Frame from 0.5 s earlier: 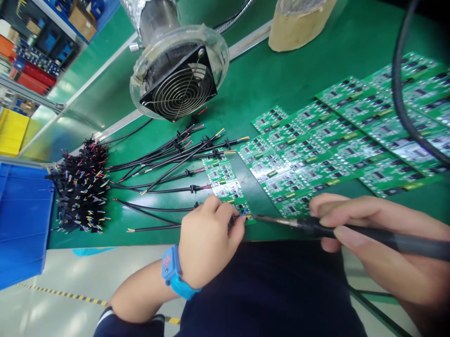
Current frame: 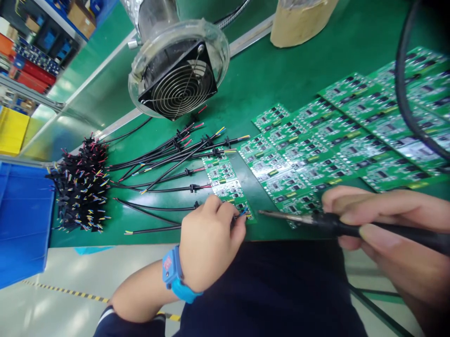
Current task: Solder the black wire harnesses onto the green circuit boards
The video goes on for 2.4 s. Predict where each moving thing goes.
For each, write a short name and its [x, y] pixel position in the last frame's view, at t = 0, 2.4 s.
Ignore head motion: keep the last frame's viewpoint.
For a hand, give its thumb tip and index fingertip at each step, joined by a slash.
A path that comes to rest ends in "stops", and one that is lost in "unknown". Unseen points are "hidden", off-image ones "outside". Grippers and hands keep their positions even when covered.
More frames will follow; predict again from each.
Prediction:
soldering iron: [359, 229] [359, 220]

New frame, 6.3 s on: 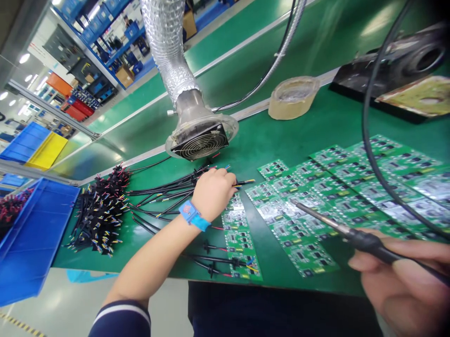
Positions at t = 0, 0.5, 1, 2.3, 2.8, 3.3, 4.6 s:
soldering iron: hidden hidden hidden hidden hidden [333, 273] [336, 264]
black wire harness: [179, 201] [147, 188] [190, 236] [194, 232] stops
left hand: [236, 188]/[232, 186] [166, 171]/[163, 167] [250, 240]/[250, 242] [246, 240]/[245, 244] [246, 240]/[244, 245] [245, 237]/[245, 245] [247, 236]/[246, 245]

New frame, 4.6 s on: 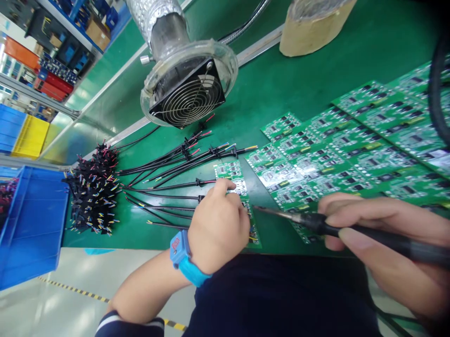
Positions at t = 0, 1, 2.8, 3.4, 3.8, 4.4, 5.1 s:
soldering iron: [348, 230] [354, 226] [355, 205] [372, 201] [375, 203] [350, 217] [335, 215]
black wire harness: [186, 209] [186, 213] [186, 219] [195, 211] [195, 211] hidden hidden
black wire harness: hidden hidden [191, 163] [175, 168] [160, 169] [180, 188] [181, 188]
left hand: [243, 207]/[243, 217] [242, 207]/[243, 217] [242, 203]/[244, 211] [224, 152]/[223, 147] [217, 143]/[216, 147] [240, 187]/[236, 189] [236, 189]/[234, 191]
right hand: [334, 227]/[332, 223] [345, 220]/[340, 218] [345, 204]/[343, 196] [348, 202]/[359, 190] [354, 201]/[361, 192] [322, 205]/[317, 205] [307, 205]/[304, 202]

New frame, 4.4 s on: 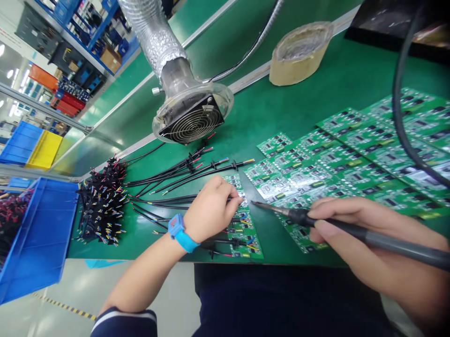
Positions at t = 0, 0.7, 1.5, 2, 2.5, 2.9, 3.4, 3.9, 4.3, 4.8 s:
soldering iron: [337, 227] [325, 226] [322, 221] [318, 221] [329, 213] [320, 210] [321, 214] [320, 215] [332, 212] [326, 208]
right hand: [313, 216]/[310, 216] [300, 216]/[298, 214] [305, 217]/[301, 213] [296, 215]/[293, 211] [318, 208]/[317, 204] [298, 203]/[295, 202] [302, 206]/[297, 206] [297, 207]/[295, 207] [320, 204]/[316, 201] [310, 201]/[301, 197]

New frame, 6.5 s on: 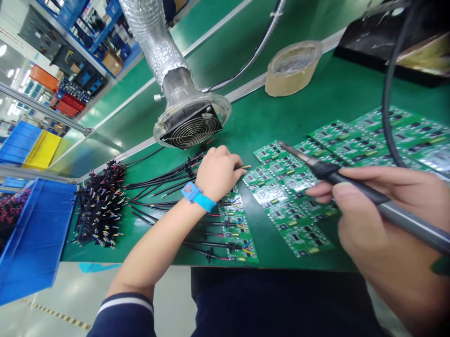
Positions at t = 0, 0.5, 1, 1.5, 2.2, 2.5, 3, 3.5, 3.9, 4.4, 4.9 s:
soldering iron: [355, 186] [338, 192] [311, 204] [303, 204] [306, 200] [304, 200] [304, 201] [303, 201] [308, 196] [303, 194] [300, 194]
black wire harness: [193, 181] [167, 184] [183, 189] [183, 188] [183, 188] [183, 188] [184, 188] [184, 189] [185, 189] [183, 188] [181, 193]
left hand: [244, 170]/[239, 168] [199, 173]/[209, 167] [230, 188]/[229, 195] [229, 187]/[229, 194] [230, 188]/[229, 194] [230, 187]/[229, 193] [229, 186]/[228, 192] [228, 185]/[228, 190] [228, 185]/[228, 190] [229, 185]/[229, 190] [231, 182]/[229, 186]
right hand: [330, 182]/[337, 174] [315, 187]/[315, 180] [285, 198]/[283, 196] [281, 198]/[277, 195] [287, 192]/[286, 192] [282, 190]/[279, 189] [279, 194]/[276, 190] [276, 195]/[274, 191] [285, 191]/[285, 190] [280, 188]/[276, 184] [275, 189]/[272, 185]

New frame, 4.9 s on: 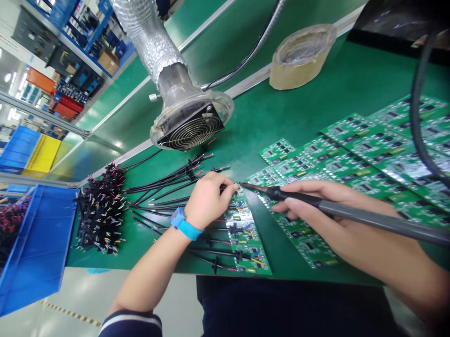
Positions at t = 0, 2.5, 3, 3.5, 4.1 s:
soldering iron: [316, 202] hidden hidden [312, 224] [283, 245]
green circuit board strip: [243, 228] [56, 231] [56, 226] [56, 220] [56, 220]
bunch of black wire harnesses: [170, 179] [170, 179] [170, 179] [172, 184] [172, 200]
green circuit board strip: [291, 219] [291, 219] [291, 219] [279, 210] [259, 219]
left hand: [236, 186]/[234, 191] [44, 217]/[48, 213] [79, 200]/[86, 193] [181, 184]/[185, 167] [189, 213]/[189, 190]

